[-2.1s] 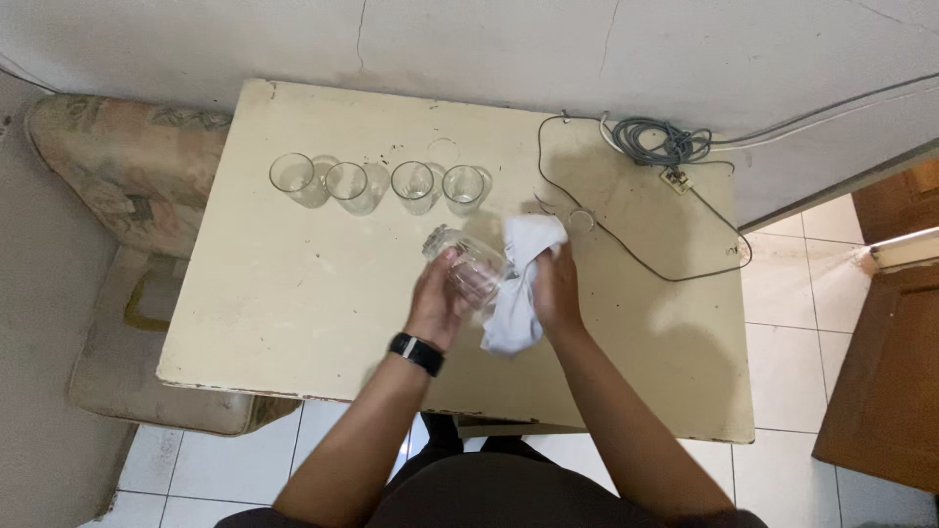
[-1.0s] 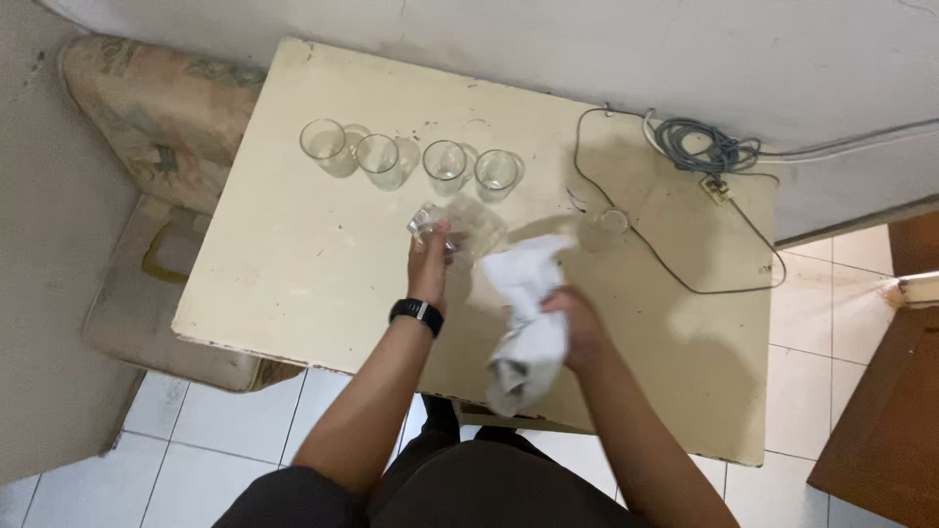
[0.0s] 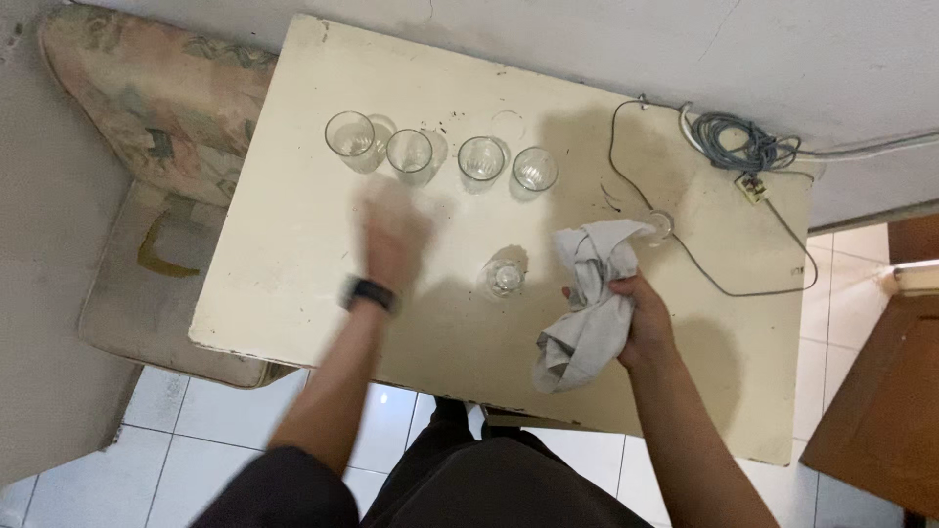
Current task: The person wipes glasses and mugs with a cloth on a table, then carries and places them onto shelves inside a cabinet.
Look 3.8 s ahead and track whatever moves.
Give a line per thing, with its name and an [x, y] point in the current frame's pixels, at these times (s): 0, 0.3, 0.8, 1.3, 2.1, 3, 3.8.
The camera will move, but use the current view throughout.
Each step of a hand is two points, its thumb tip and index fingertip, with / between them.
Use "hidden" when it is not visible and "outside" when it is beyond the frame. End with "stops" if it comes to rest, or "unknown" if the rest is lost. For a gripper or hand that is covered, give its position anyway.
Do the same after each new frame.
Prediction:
white cloth: [590, 304] [594, 311] [469, 268] [597, 289] [575, 295] [620, 271] [586, 272]
clear drinking glass: [354, 141] [343, 138] [430, 213] [536, 304] [560, 264] [460, 287] [443, 270]
left hand: [423, 218]/[410, 194] [363, 162]/[304, 101] [416, 219]/[449, 200] [553, 326]/[536, 242] [566, 250]/[561, 214] [484, 276]/[461, 243] [463, 289]/[445, 245]
right hand: [614, 286]/[596, 249] [619, 299]/[605, 257] [457, 327]/[468, 286] [593, 262]/[596, 223] [547, 322]/[548, 278] [615, 230]/[612, 235] [612, 219]/[598, 212]

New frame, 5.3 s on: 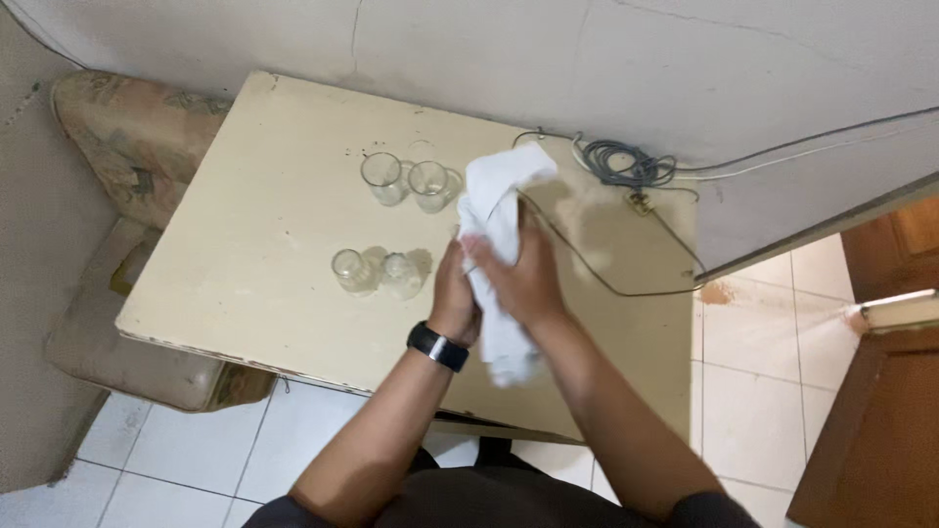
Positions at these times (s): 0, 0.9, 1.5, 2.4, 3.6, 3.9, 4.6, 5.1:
white cloth: [499, 242] [582, 327] [557, 342] [597, 325] [584, 296] [565, 295] [558, 297] [573, 282]
clear drinking glass: [477, 242] [559, 290] [537, 301] [484, 286] hidden hidden hidden hidden
clear drinking glass: [430, 186] [430, 186] [430, 186] [430, 186] [537, 241] [547, 224] [560, 239] [549, 241]
left hand: [463, 233]/[486, 222] [576, 307]/[590, 282] [538, 332]/[564, 280] [480, 315]/[494, 293] [548, 232]/[521, 237] [574, 261]/[546, 196] [553, 251]/[589, 225] [545, 255]/[595, 236]
right hand: [467, 246]/[492, 203] [569, 365]/[555, 334] [566, 295]/[545, 274] [625, 281]/[605, 275] [551, 237]/[550, 211] [607, 222]/[596, 213] [545, 296]/[537, 245] [532, 283]/[539, 240]

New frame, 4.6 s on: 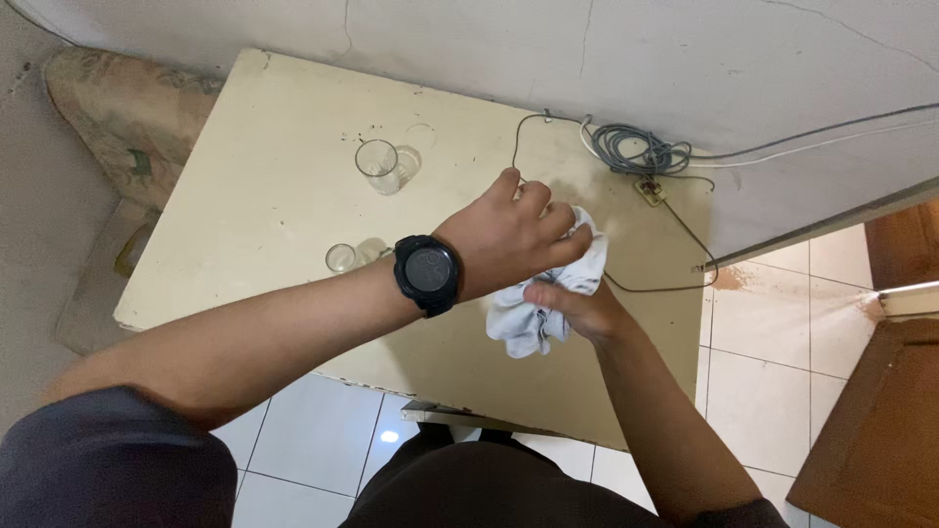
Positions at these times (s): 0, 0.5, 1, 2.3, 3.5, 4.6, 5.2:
white cloth: [546, 298] [561, 283] [643, 242] [609, 304] [614, 312] [575, 355] [580, 308]
clear drinking glass: [379, 166] [379, 166] [379, 166] [374, 169] [594, 272] [555, 289] [420, 322]
clear drinking glass: [543, 242] [532, 243] [462, 193] [465, 227] stops
left hand: [538, 252]/[576, 225] [531, 255]/[582, 237] [450, 233]/[444, 178] [386, 192]/[386, 184] [591, 276]/[568, 244] [566, 278]/[554, 260] [448, 323]/[413, 293]
right hand: [532, 297]/[525, 243] [518, 284]/[525, 238] [601, 237]/[617, 208] [637, 285]/[639, 274] [626, 229]/[617, 236] [583, 309]/[566, 293] [541, 312]/[549, 264]

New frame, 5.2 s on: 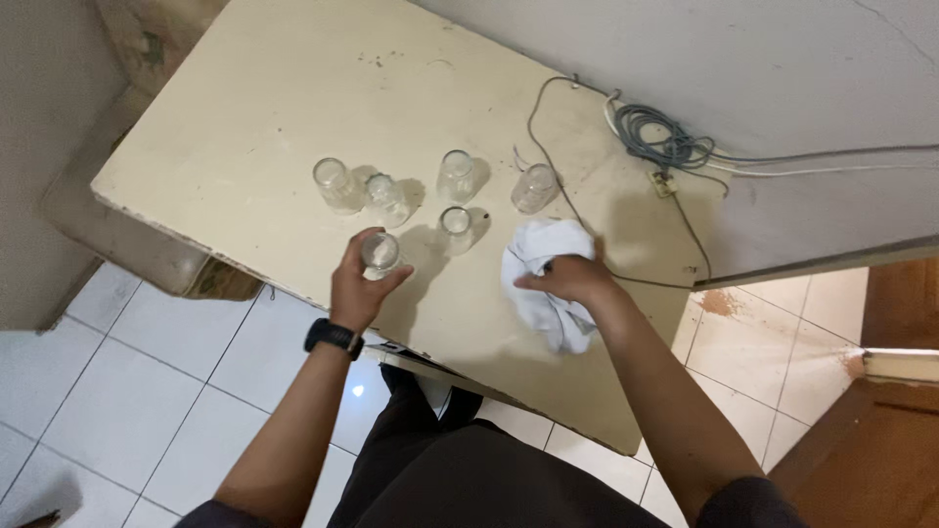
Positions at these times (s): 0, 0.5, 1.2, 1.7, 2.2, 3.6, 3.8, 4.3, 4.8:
clear drinking glass: [456, 229] [449, 227] [404, 252] [134, 510] outside outside outside outside outside
clear drinking glass: [380, 255] [388, 253] [319, 308] outside outside outside outside outside outside
left hand: [411, 267]/[382, 231] [413, 266]/[385, 229] [301, 295]/[310, 276] outside outside outside outside outside outside
right hand: [508, 276]/[528, 233] [444, 259]/[469, 202] [410, 240]/[386, 237] [114, 484]/[119, 500] outside outside outside outside outside

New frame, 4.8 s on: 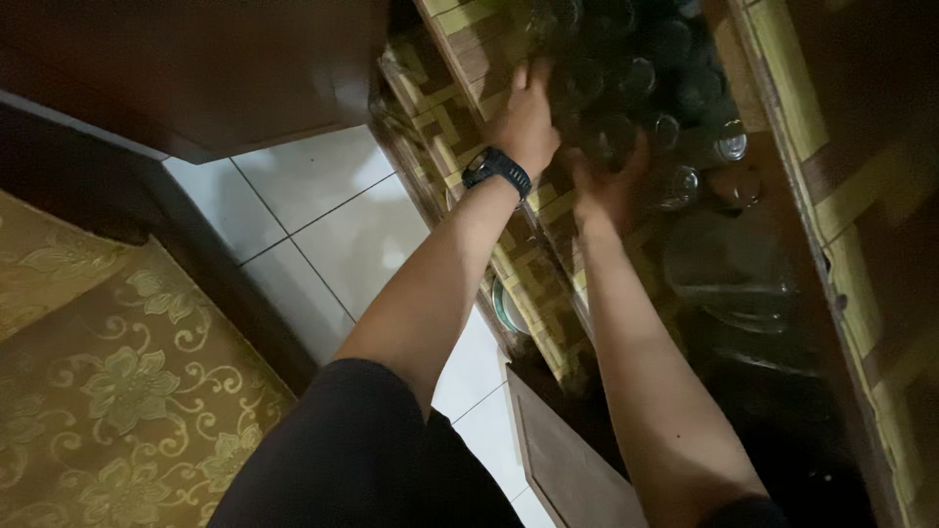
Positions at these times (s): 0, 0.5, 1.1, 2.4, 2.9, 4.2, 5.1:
left hand: [543, 133]/[539, 62] [451, 209]/[445, 202] [484, 437]/[500, 348] outside outside outside outside
right hand: [571, 151]/[639, 123] [510, 225]/[506, 219] [497, 273]/[476, 266] outside outside outside outside

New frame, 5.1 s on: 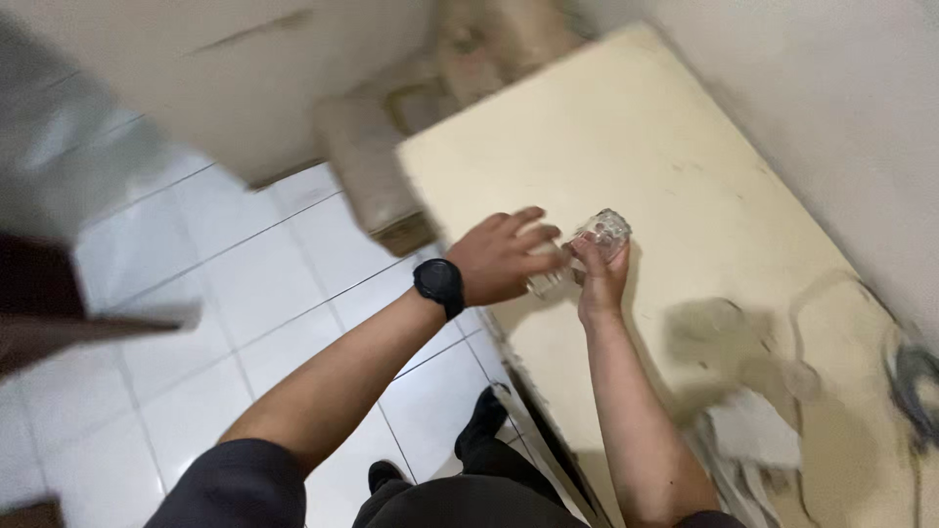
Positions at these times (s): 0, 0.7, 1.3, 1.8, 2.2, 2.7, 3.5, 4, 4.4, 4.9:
clear glass with faceted base: [596, 242] [127, 404] outside outside outside outside outside outside hidden hidden
clear drinking glass: [544, 274] outside outside outside outside outside outside outside hidden hidden
left hand: [529, 282]/[566, 252] [201, 500]/[212, 499] outside outside outside outside outside outside outside outside
right hand: [579, 244]/[601, 227] [111, 407]/[144, 357] outside outside outside outside outside outside outside outside

